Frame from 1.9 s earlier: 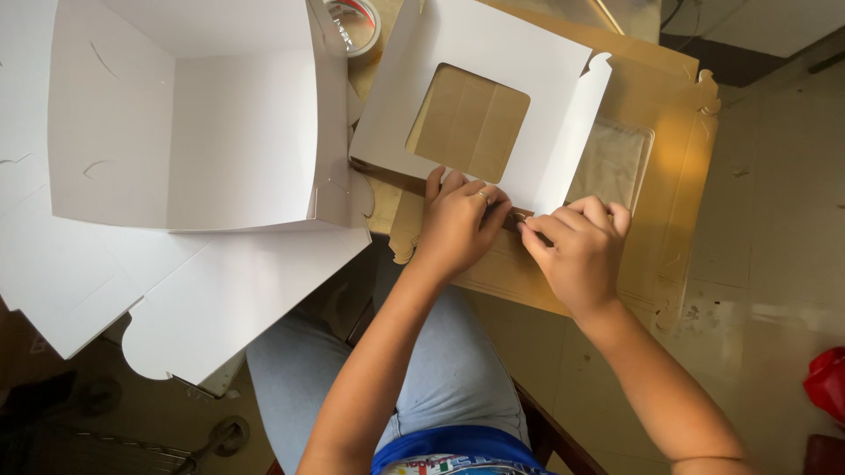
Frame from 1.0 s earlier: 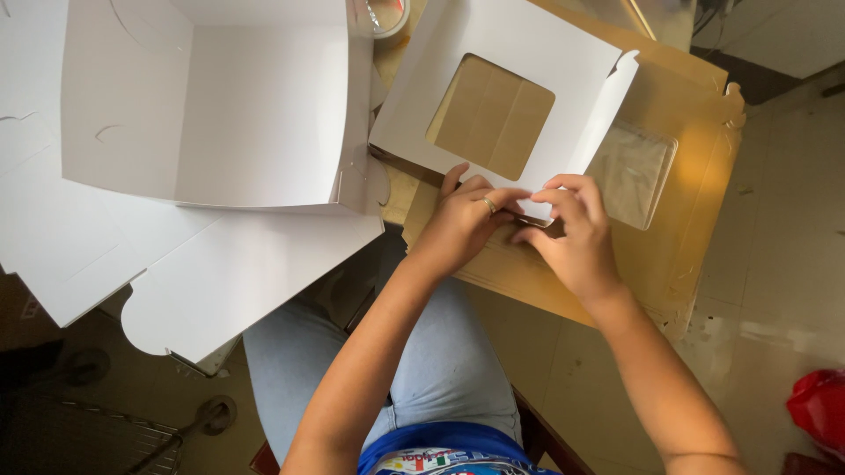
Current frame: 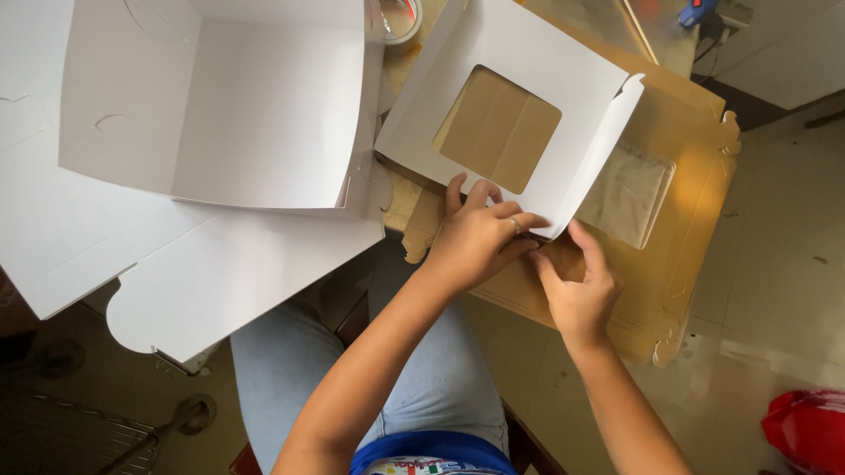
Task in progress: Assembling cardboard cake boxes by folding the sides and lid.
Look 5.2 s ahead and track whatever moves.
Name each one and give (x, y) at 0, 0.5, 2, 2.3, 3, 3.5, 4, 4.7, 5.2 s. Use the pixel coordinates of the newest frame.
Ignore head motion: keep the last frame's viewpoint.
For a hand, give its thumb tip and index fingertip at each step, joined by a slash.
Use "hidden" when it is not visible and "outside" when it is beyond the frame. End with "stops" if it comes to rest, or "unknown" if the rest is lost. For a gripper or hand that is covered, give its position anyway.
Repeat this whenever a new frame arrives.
gold cake box lid with window: (503, 121) (506, 116) (503, 117) (503, 146) (509, 186) (506, 184) (502, 188) (491, 182) (481, 185)
left hand: (530, 246)/(540, 228) (509, 228)/(519, 229) (520, 241)/(530, 246) (506, 279)/(505, 273) (531, 273)/(588, 257) (612, 241)/(642, 236) (608, 233)/(610, 224) (596, 255)/(598, 229) (584, 237)/(601, 225)
right hand: (537, 250)/(569, 222) (540, 241)/(570, 208) (547, 249)/(548, 242) (577, 259)/(608, 225) (615, 244)/(641, 219) (608, 265)/(627, 249) (617, 269)/(649, 250) (594, 285)/(613, 246) (596, 274)/(609, 249)

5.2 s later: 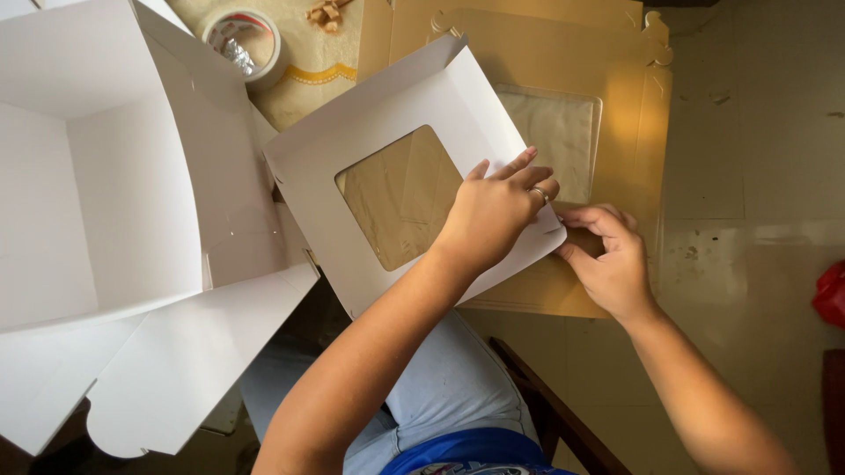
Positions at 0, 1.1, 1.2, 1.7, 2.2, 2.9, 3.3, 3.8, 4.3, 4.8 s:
gold cake box lid with window: (409, 191) (410, 189) (410, 187) (410, 189) (408, 194) (407, 197) (405, 206) (397, 216) (401, 224) (368, 253)
left hand: (530, 211)/(542, 193) (539, 192)/(556, 172) (538, 191)/(556, 171) (533, 192)/(557, 177) (537, 189)/(558, 172) (540, 193)/(543, 194) (527, 219)/(527, 223) (508, 275)/(522, 245) (541, 333)/(511, 271) (455, 394)/(454, 364)
right hand: (556, 244)/(560, 215) (560, 231)/(563, 210) (561, 229)/(562, 209) (559, 222)/(564, 206) (552, 240)/(553, 216) (533, 255)/(556, 227) (535, 263)/(548, 241) (519, 306)/(538, 265) (539, 325)/(545, 280) (478, 327)/(461, 325)

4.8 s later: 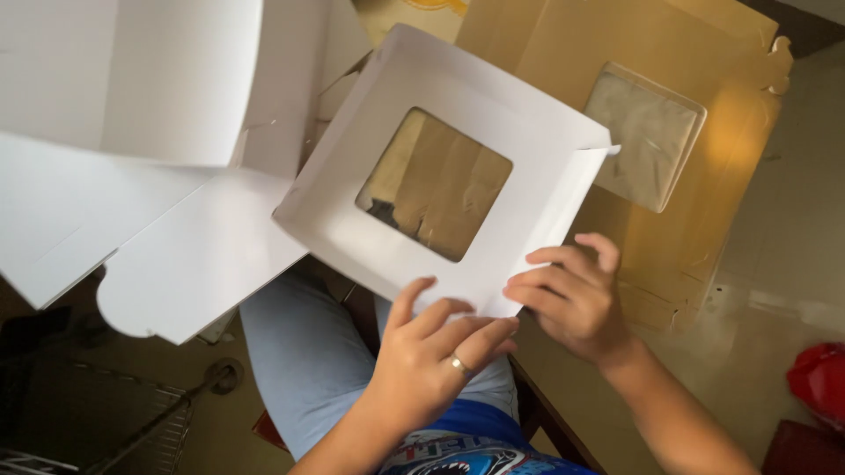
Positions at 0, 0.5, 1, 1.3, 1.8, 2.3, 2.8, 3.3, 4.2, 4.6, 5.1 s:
gold cake box lid with window: (437, 185) (467, 141) (465, 148) (472, 141) (511, 138) (506, 144) (499, 146) (490, 150) (497, 153) stops
left hand: (493, 348)/(507, 317) (430, 311)/(429, 303) (413, 298)/(400, 293) (420, 287)/(406, 289) (415, 260)/(388, 262) (418, 268)/(416, 253) (415, 276)/(417, 263) (418, 273)/(419, 261) (423, 267)/(432, 243) (421, 265)/(422, 251) (429, 274)/(437, 246)
right hand: (522, 292)/(509, 285) (508, 287)/(496, 284) (478, 290)/(453, 284) (480, 287)/(453, 282) (475, 285)/(453, 283) (478, 284)/(459, 279) (477, 270)/(467, 262) (457, 268)/(455, 259) (471, 264)/(456, 262) (467, 266)/(449, 262) (463, 266)/(451, 263)

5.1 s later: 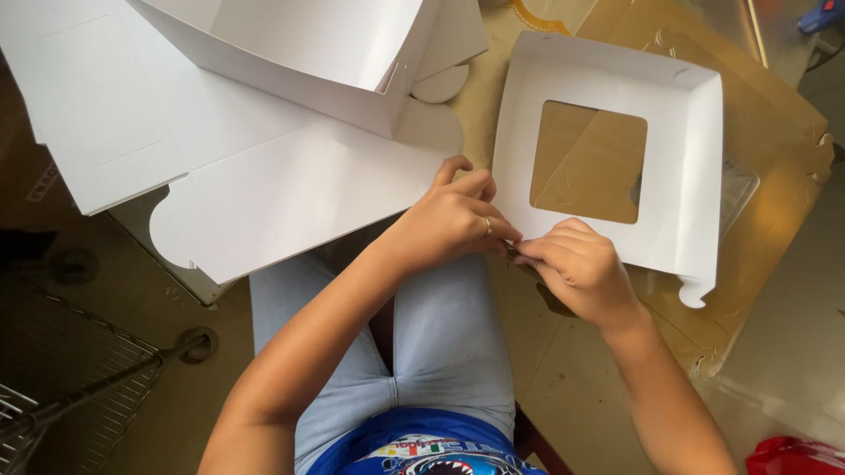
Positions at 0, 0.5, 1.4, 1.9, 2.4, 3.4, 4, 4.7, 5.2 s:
gold cake box lid with window: (598, 161) (592, 148) (540, 107) (563, 120) (552, 119) (547, 108) (544, 112) (544, 121) (549, 109)
left hand: (500, 257)/(516, 232) (497, 243)/(497, 233) (450, 198)/(453, 191) (464, 194)/(480, 173) (512, 232)/(525, 231) (505, 230)/(518, 230) (511, 232)/(513, 232) (549, 212)/(530, 211) (553, 208)/(538, 207)
right hand: (532, 257)/(525, 251) (535, 254)/(527, 242) (630, 297)/(646, 234) (619, 265)/(627, 239) (611, 263)/(614, 254) (596, 239)/(617, 250) (602, 249)/(617, 248) (606, 258)/(615, 256) (609, 240)/(617, 238)

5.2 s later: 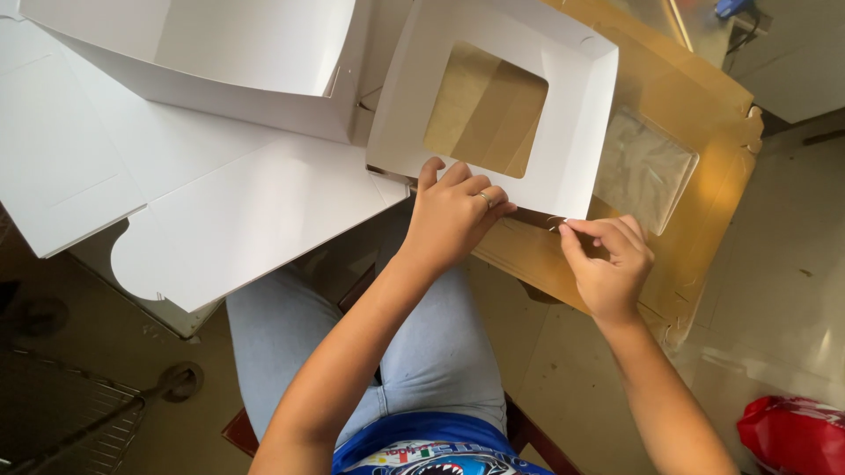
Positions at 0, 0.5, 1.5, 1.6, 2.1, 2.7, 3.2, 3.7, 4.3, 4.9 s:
gold cake box lid with window: (490, 111) (505, 101) (494, 102) (492, 102) (511, 101) (561, 118) outside outside (267, 65) (281, 119)
white cake box base: (218, 55) (218, 55) (218, 55) (218, 55) (218, 55) (218, 55) (218, 55) (218, 55) (259, 116) (248, 122)
left hand: (507, 203)/(493, 204) (516, 209)/(543, 184) (506, 213)/(504, 215) (507, 212)/(513, 210) (515, 228)/(523, 228) (383, 267)/(350, 224) (61, 13)/(62, 29) (97, 12)/(87, 2) outside outside
right hand: (565, 227)/(571, 225) (556, 227)/(570, 230) (544, 225)/(554, 218) (546, 228)/(553, 215) (580, 235)/(610, 183) (600, 248)/(540, 180) outside outside outside outside

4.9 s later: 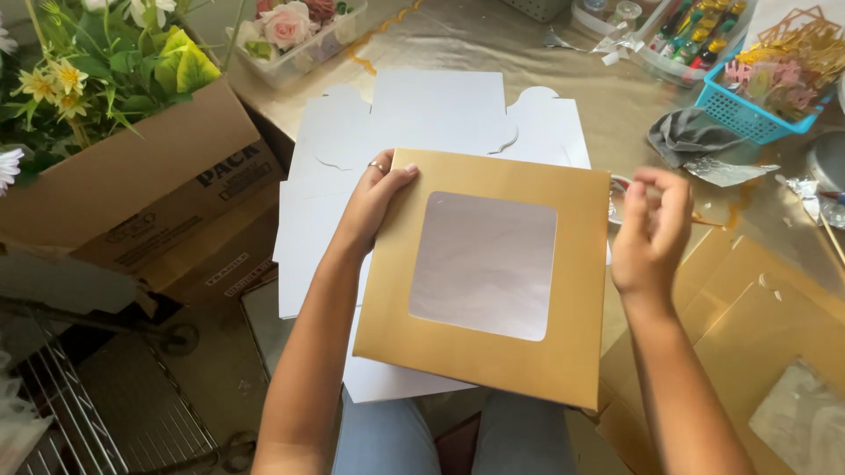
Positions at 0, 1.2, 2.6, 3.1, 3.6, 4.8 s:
gold cake box lid with window: (483, 268) (523, 257) (507, 252) (499, 257) (486, 279) (475, 255)
white cake box base: (481, 270) (517, 263) (506, 258) (499, 265) (488, 285) (469, 294)
left hand: (411, 167)/(414, 153) (406, 179)/(419, 190) (393, 159)/(396, 178) (396, 176)/(394, 181) (395, 274)/(368, 226) (407, 283)/(375, 220)
right hand: (632, 191)/(637, 172) (623, 175)/(603, 162) (604, 188)/(579, 187) (589, 192)/(573, 155) (593, 301)/(597, 239) (572, 360)/(596, 290)

